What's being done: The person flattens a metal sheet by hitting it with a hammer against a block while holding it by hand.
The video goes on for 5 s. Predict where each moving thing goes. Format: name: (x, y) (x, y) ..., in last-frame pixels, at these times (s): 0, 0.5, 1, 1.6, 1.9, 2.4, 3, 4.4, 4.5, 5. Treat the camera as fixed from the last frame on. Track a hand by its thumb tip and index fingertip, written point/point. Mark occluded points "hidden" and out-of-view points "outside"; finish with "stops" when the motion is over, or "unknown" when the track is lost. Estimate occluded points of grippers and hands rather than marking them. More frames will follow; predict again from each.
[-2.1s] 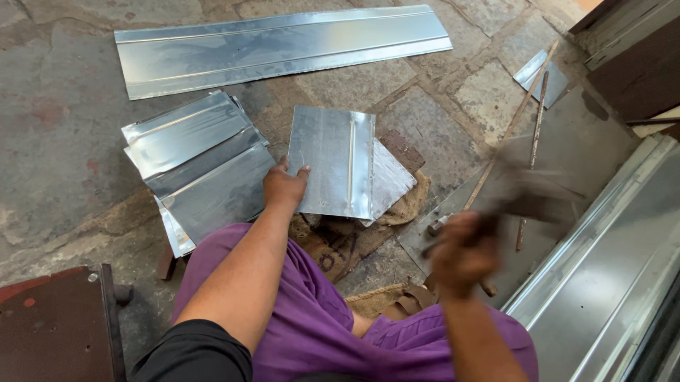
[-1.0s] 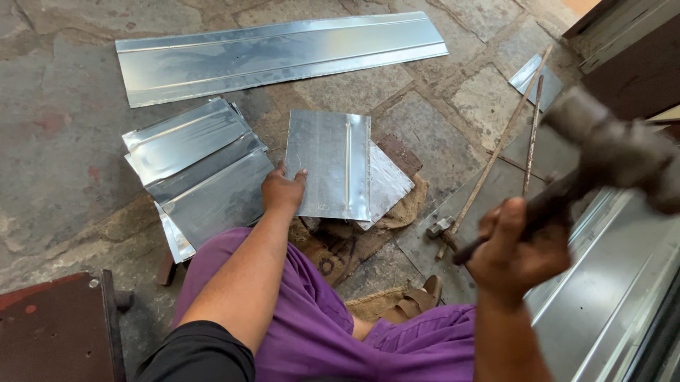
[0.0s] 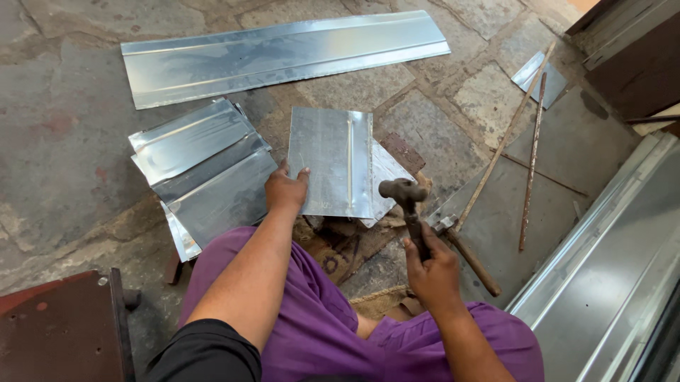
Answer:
ball-peen hammer with metal handle: (411, 218) (472, 187) (433, 177) (461, 154) (432, 167) (453, 148) (437, 154) (460, 169) (410, 183) (462, 173)
small ridged metal sheet: (331, 162) (342, 182) (343, 191) (345, 190) (344, 193) (351, 195) (354, 198) (356, 197) (353, 198) (358, 196)
left hand: (307, 171)/(289, 160) (314, 179)/(294, 167) (316, 185)/(300, 172) (317, 186)/(300, 172) (320, 186)/(298, 178) (326, 188)/(306, 173) (327, 191)/(312, 172) (329, 190)/(311, 171) stops
right hand: (407, 244)/(418, 223) (461, 216)/(473, 198) (429, 195)/(435, 182) (443, 179)/(452, 164) (426, 180)/(434, 171) (445, 167)/(457, 151) (428, 169)/(438, 158) (442, 178)/(458, 161) (406, 190)/(415, 176) (444, 183)/(455, 170)

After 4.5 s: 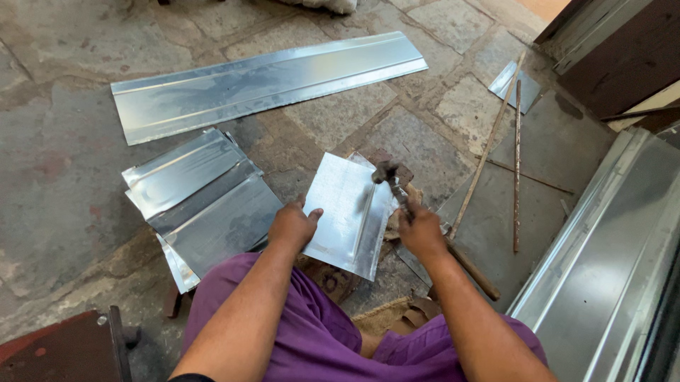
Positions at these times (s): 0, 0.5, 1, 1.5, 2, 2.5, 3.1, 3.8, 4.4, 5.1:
ball-peen hammer with metal handle: (399, 196) (447, 184) (516, 152) (502, 139) (438, 163) (397, 203) (398, 208) (412, 197) (411, 195) (426, 174)
small ridged metal sheet: (346, 215) (351, 213) (353, 211) (354, 212) (351, 207) (351, 205) (351, 199) (351, 199) (349, 194) (342, 189)
left hand: (322, 211)/(303, 193) (325, 207)/(307, 193) (324, 206)/(313, 204) (324, 207)/(310, 206) (321, 202)/(305, 201) (322, 200)/(308, 199) (320, 198)/(308, 198) (319, 197)/(307, 196) (327, 199)/(309, 194) (320, 195)/(305, 198)
right hand: (397, 204)/(404, 189) (431, 194)/(441, 181) (479, 184)/(484, 170) (477, 173)/(489, 153) (436, 196)/(452, 176) (400, 222)/(410, 201) (397, 225)/(407, 209) (411, 219)/(424, 195) (409, 218)/(424, 196) (428, 209)/(443, 185)

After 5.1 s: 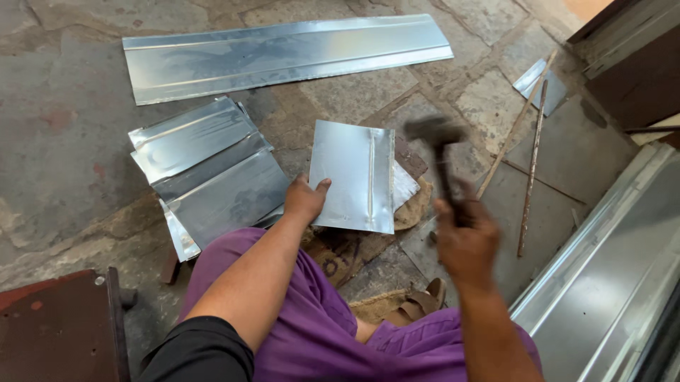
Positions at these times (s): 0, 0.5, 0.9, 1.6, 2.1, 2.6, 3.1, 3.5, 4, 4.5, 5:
ball-peen hammer with metal handle: (443, 170) (395, 200) (490, 210) (397, 232) (444, 271) (433, 270) (435, 267) (433, 271) (573, 202) (417, 182) (418, 194)
small ridged metal sheet: (352, 176) (350, 175) (351, 175) (345, 173) (337, 175) (349, 170) (364, 189) (345, 188) (355, 203) stops
left hand: (329, 180)/(312, 181) (326, 178)/(311, 179) (327, 178)/(307, 176) (321, 176)/(307, 180) (313, 181)/(301, 182) (323, 158)/(319, 160) (316, 168)/(318, 154) (318, 200)/(303, 201) (333, 202)/(308, 180) (335, 202)/(314, 178) (337, 201)/(317, 195)
right hand: (441, 206)/(459, 183) (399, 228)/(412, 202) (446, 225)/(461, 205) (399, 256)/(407, 235) (436, 276)/(434, 271) (422, 264)/(426, 275) (426, 261)/(428, 270) (425, 265)/(427, 275) (537, 238)/(558, 219) (419, 193)/(430, 171) (413, 210)/(418, 193)

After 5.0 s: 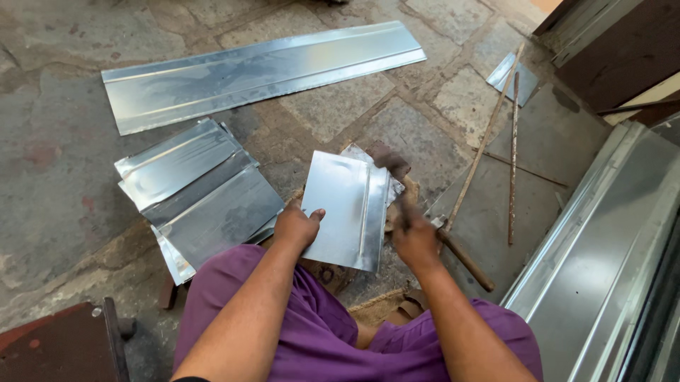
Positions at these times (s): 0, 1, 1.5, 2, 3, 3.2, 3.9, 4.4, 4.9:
ball-peen hammer with metal handle: (399, 196) (522, 138) (457, 150) (419, 180) (423, 200) (410, 183) (474, 159) (426, 187) (392, 208)
small ridged metal sheet: (344, 210) (344, 208) (343, 206) (342, 202) (342, 195) (341, 196) (339, 191) stops
left hand: (321, 212)/(302, 208) (318, 208)/(299, 207) (317, 205)/(300, 202) (315, 201)/(298, 199) (322, 201)/(296, 197) (319, 199)/(300, 200) (316, 196)/(297, 198) stops
right hand: (397, 213)/(400, 195) (478, 180)/(493, 163) (445, 187)/(457, 168) (417, 210)/(427, 192) (412, 214)/(416, 199) (409, 212)/(421, 191) (458, 202)/(462, 192) (423, 209)/(433, 189) (395, 231)/(402, 210)

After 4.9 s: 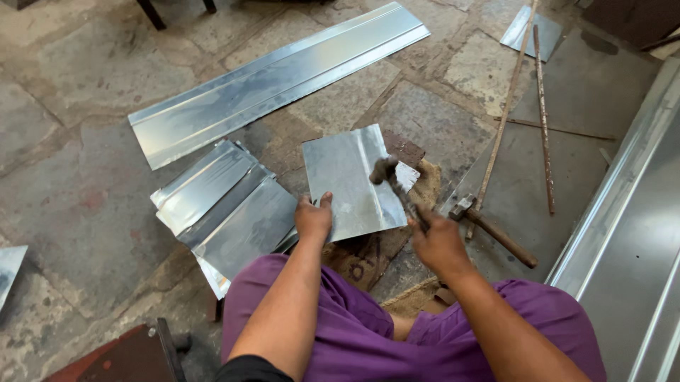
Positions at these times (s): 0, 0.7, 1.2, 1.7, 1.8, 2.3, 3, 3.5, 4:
ball-peen hammer with metal handle: (403, 196) (412, 188) (402, 204) (401, 213) (413, 201) (414, 202) (408, 228) (404, 227) (403, 201)
small ridged metal sheet: (352, 183) (346, 181) (343, 178) (334, 174) (337, 176) (333, 179) (324, 177) (288, 201) outside
left hand: (328, 193)/(311, 198) (321, 190)/(308, 195) (316, 189)/(303, 198) (310, 189)/(295, 198) (310, 188)/(296, 200) (309, 189)/(294, 199) (296, 188)/(286, 196) (237, 217)/(244, 219) outside
right hand: (409, 218)/(414, 196) (415, 216)/(421, 198) (410, 233)/(411, 215) (407, 237)/(411, 215) (418, 233)/(421, 212) (417, 230)/(424, 212) (413, 254)/(420, 236) (396, 243)/(398, 221) (399, 221)/(417, 201)

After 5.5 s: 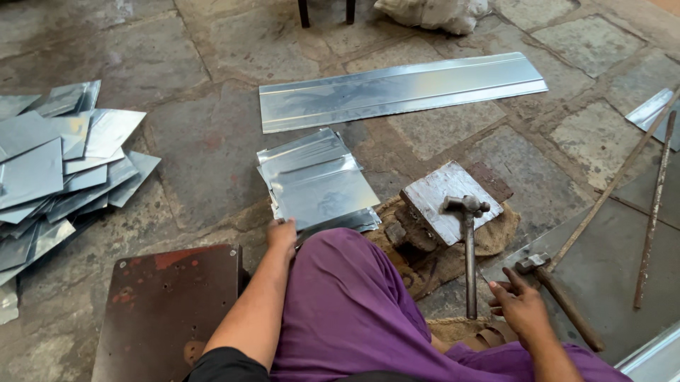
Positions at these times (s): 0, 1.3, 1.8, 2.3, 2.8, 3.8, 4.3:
ball-peen hammer with metal handle: (469, 242) (469, 242) (461, 231) outside (513, 184) outside outside
small ridged metal sheet: (324, 197) (443, 243) (408, 231) (421, 221) (425, 220) (424, 219) (420, 215)
left hand: (293, 214)/(291, 215) (402, 238)/(398, 238) (373, 223)/(368, 220) (389, 221)/(379, 205) (393, 222)/(383, 208) (394, 220)/(386, 208) (393, 216)/(386, 205)
right hand: (493, 285)/(505, 269) (476, 253)/(463, 244) (457, 240)/(450, 239) outside (510, 228)/(521, 211) (601, 226)/(597, 220) (648, 207)/(654, 192)

